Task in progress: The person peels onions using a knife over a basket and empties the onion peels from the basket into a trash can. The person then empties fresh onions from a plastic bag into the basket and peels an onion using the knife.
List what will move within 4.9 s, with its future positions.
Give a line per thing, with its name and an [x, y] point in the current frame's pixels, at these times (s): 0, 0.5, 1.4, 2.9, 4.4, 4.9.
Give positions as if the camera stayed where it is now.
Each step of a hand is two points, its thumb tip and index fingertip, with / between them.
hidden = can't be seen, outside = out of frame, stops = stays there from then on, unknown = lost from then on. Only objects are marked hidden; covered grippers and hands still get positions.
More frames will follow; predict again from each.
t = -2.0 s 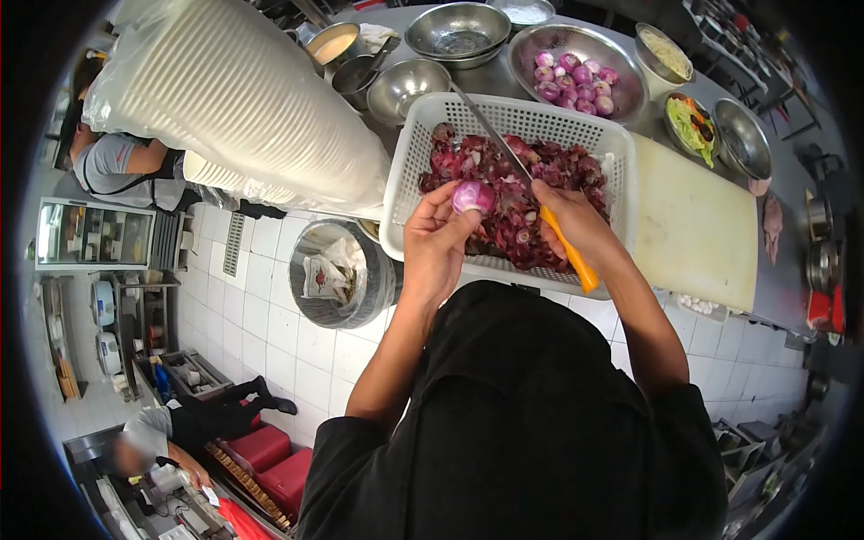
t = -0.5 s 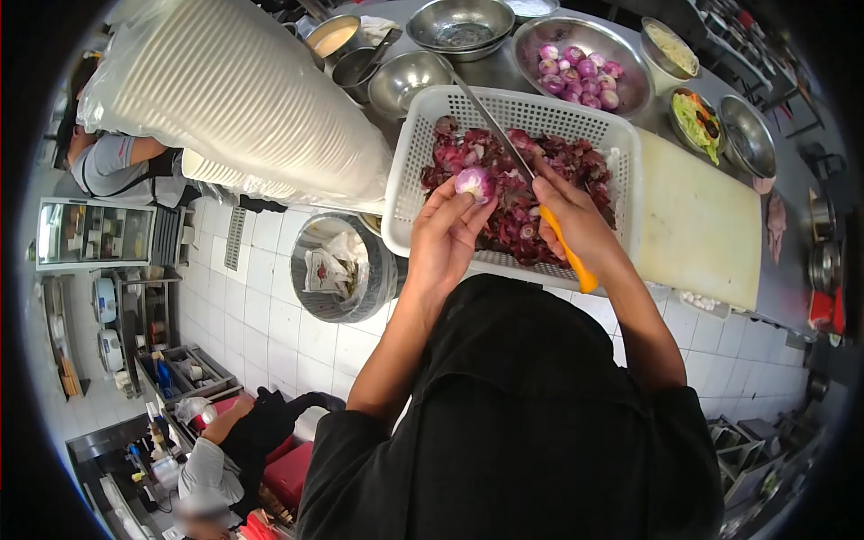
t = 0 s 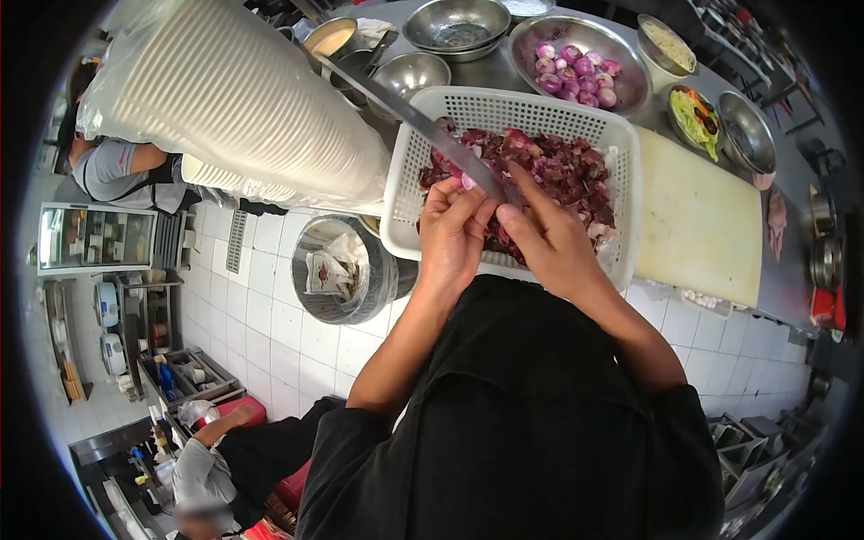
peeled red onion: [470, 182] [471, 182] [490, 181] [477, 201] hidden hidden
knife with orange handle: [466, 162] [463, 165] [532, 168] [540, 157] [690, 218] [696, 222]
white plastic basket: [512, 186] [512, 186] [512, 186] [512, 186] [514, 196] [500, 211]
pile of red onion peels: [527, 182] [527, 182] [527, 182] [527, 182] [523, 210] [480, 252]
left hand: [474, 191]/[463, 179] [476, 189]/[463, 178] [479, 187]/[481, 168] [470, 198]/[469, 168] [432, 241]/[419, 239] [440, 278]/[436, 262]
right hand: [506, 213]/[517, 176] [497, 212]/[507, 175] [544, 179]/[535, 176] [562, 171]/[550, 200] [682, 253]/[700, 243] [688, 245]/[717, 237]

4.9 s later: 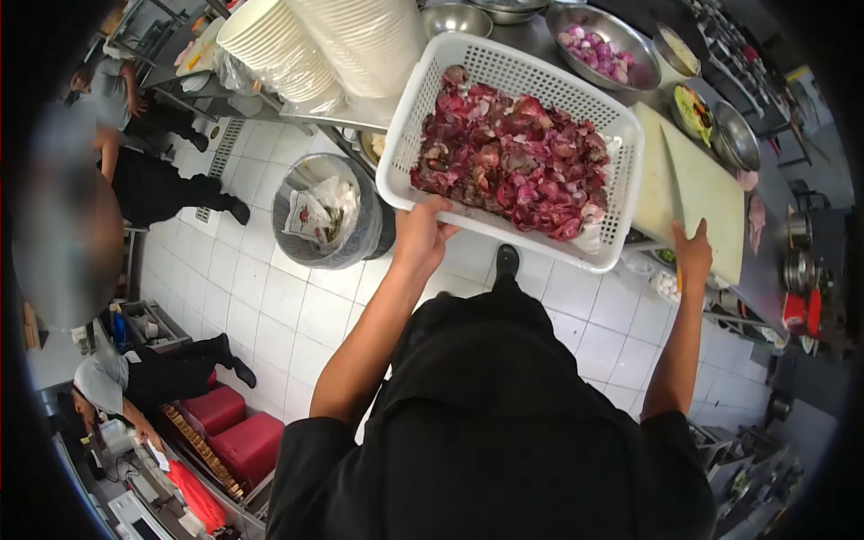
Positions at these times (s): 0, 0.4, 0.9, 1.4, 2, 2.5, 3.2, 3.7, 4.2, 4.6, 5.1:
knife with orange handle: [682, 209] [706, 195] stops
white plastic basket: [510, 153] [511, 166] [409, 184] [386, 167] [371, 159] [366, 166] [340, 146] [342, 140] [339, 136] [335, 136] [342, 148]
pile of red onion peels: [510, 157] [505, 166] [411, 182] [395, 172] [395, 166] [399, 176] [389, 154] [372, 169] [363, 186] stops
left hand: [444, 204]/[440, 191] [436, 227]/[434, 214] [412, 240]/[398, 235] [394, 227]/[380, 221] [390, 159]/[402, 154] [391, 161]/[410, 167] [355, 155]/[372, 155] [354, 163]/[367, 161] [350, 160]/[365, 158] [337, 161]/[360, 154] [347, 167]/[369, 160]
right hand: [677, 221]/[703, 221] [624, 188]/[608, 183] [464, 185]/[459, 180] [420, 166]/[435, 135] [402, 159]/[416, 132] [377, 161]/[387, 160] [323, 169]/[333, 171] [317, 179]/[328, 180] [313, 177]/[324, 179] [308, 183]/[316, 181] [320, 188]/[327, 187]

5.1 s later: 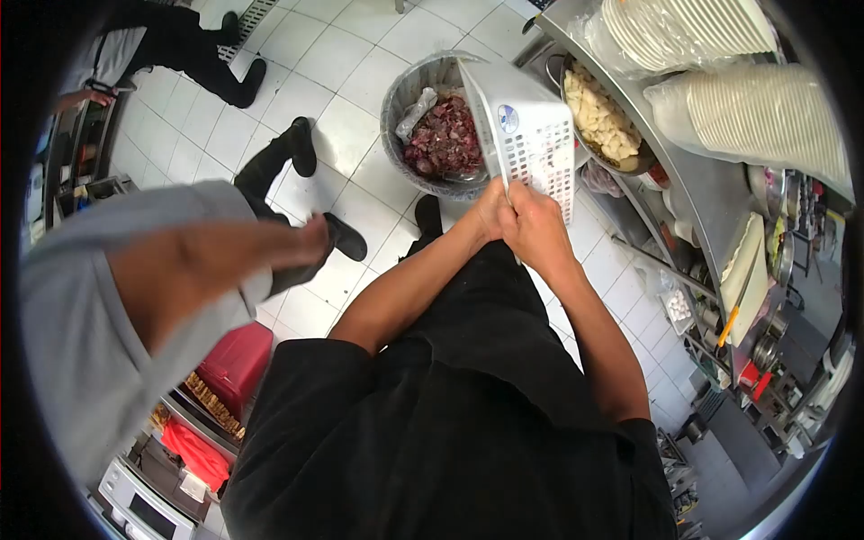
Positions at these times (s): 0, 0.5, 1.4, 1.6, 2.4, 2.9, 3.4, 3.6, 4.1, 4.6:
white plastic basket: [520, 138] [513, 145] [522, 170] [523, 176] [610, 252] [719, 272] [724, 223] stops
left hand: [520, 167]/[548, 171] [529, 174]/[554, 178] [446, 179]/[433, 147] [410, 199]/[398, 195] [590, 302]/[586, 290] [707, 305]/[705, 293] [712, 274]/[689, 258] [638, 274]/[614, 261] [587, 282]/[575, 269] [510, 315]/[494, 305]
right hand: [506, 201]/[514, 202] [515, 209]/[526, 214] [599, 211]/[599, 202] [611, 221]/[611, 213] [638, 333]/[640, 325] [602, 367]/[600, 362] [610, 362]/[598, 366] [602, 363]/[589, 373] [605, 356]/[601, 357] [616, 314]/[613, 313]

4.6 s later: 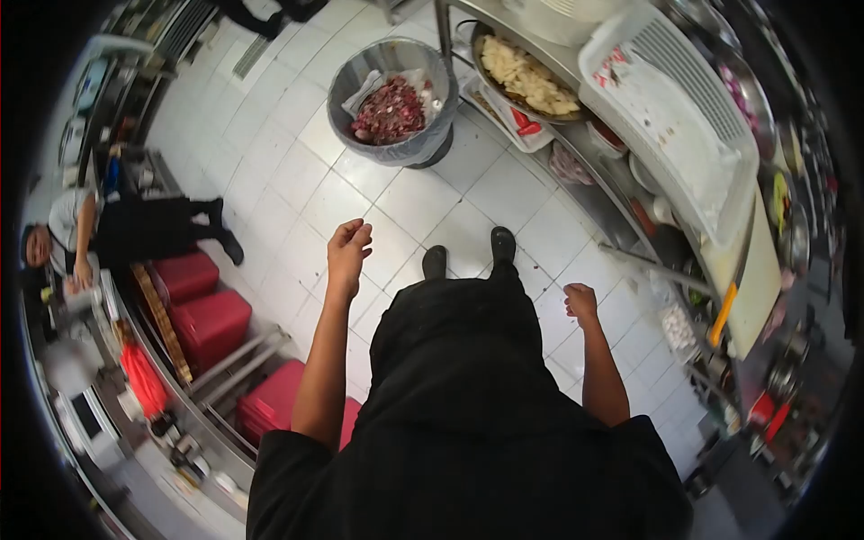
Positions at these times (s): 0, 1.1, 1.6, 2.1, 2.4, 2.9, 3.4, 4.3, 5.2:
clear plastic bag of red onions: [570, 165] [570, 165] [567, 162] [573, 164] [575, 164] [553, 214] [533, 264] [750, 399] hidden
left hand: [367, 225]/[363, 220] [461, 266]/[453, 267] [461, 262]/[453, 263] [457, 268]/[448, 269] [458, 266]/[449, 268] [462, 270]/[452, 269] [461, 257]/[453, 247] [618, 293]/[618, 264] unknown
right hand: [565, 288]/[564, 289] [568, 170]/[585, 165] [569, 162]/[583, 162] [577, 159]/[589, 159] [585, 162]/[596, 163] [568, 205]/[570, 207] [558, 276]/[566, 264] unknown

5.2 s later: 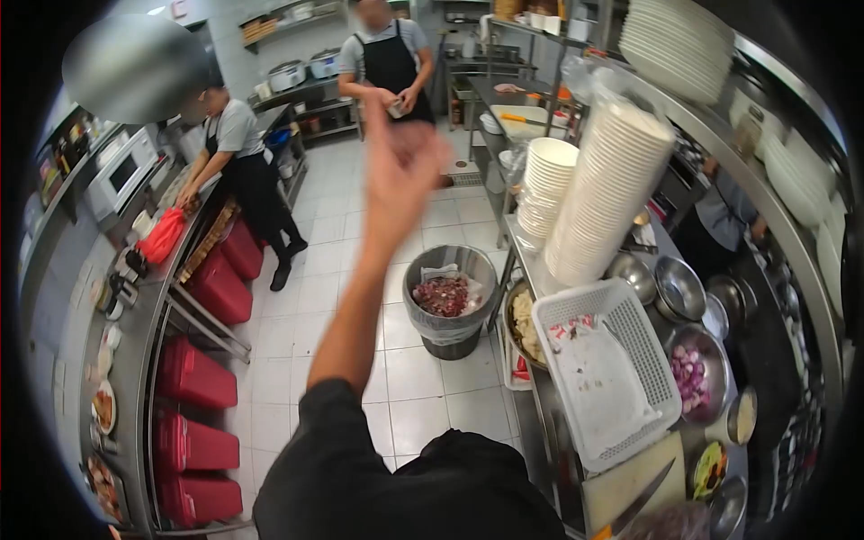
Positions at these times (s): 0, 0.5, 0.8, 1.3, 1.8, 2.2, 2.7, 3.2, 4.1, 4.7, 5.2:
knife with orange handle: [635, 508] [635, 508] [635, 508] [635, 508] [624, 533] outside outside hidden hidden outside outside
clear plastic bag of red onions: hidden hidden hidden [670, 532] [670, 532] [670, 532] [663, 537] outside [652, 520] [650, 492] [650, 503]

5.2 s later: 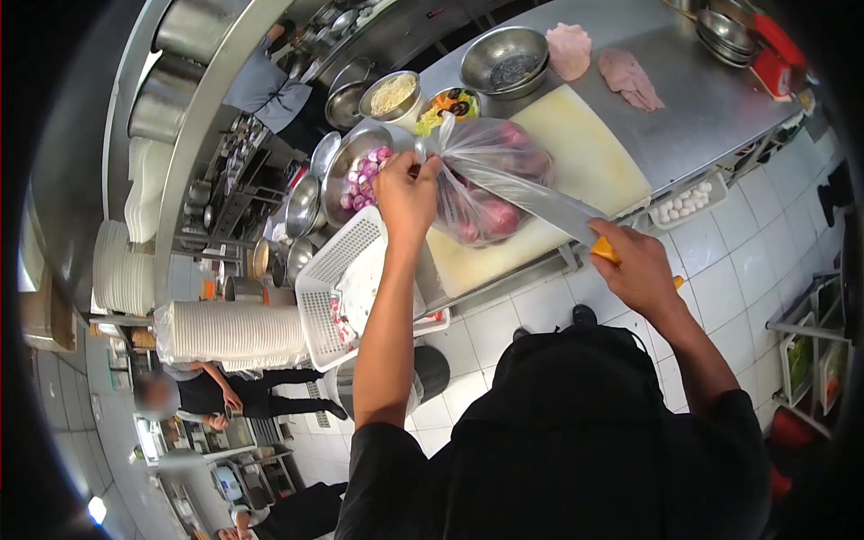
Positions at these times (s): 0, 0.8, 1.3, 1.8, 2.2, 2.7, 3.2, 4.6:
knife with orange handle: [556, 212] [511, 156] [619, 163] [585, 137] [600, 144] stops
clear plastic bag of red onions: [489, 181] [495, 191] [493, 179] [499, 170] [505, 161] [512, 161] [487, 146] [388, 278]
left hand: [434, 161]/[425, 161] [425, 177]/[422, 181] [392, 215]/[393, 219] [450, 223]/[391, 216] [485, 232]/[444, 211] [432, 210]/[420, 202] [336, 216]/[335, 219] [308, 365]/[293, 364]
right hand: [596, 258]/[596, 223] [541, 174]/[532, 148] [640, 203]/[643, 174] [580, 158]/[583, 131] [487, 144]/[490, 138] [459, 143]/[492, 143] [342, 120]/[369, 120] [278, 309]/[278, 294]

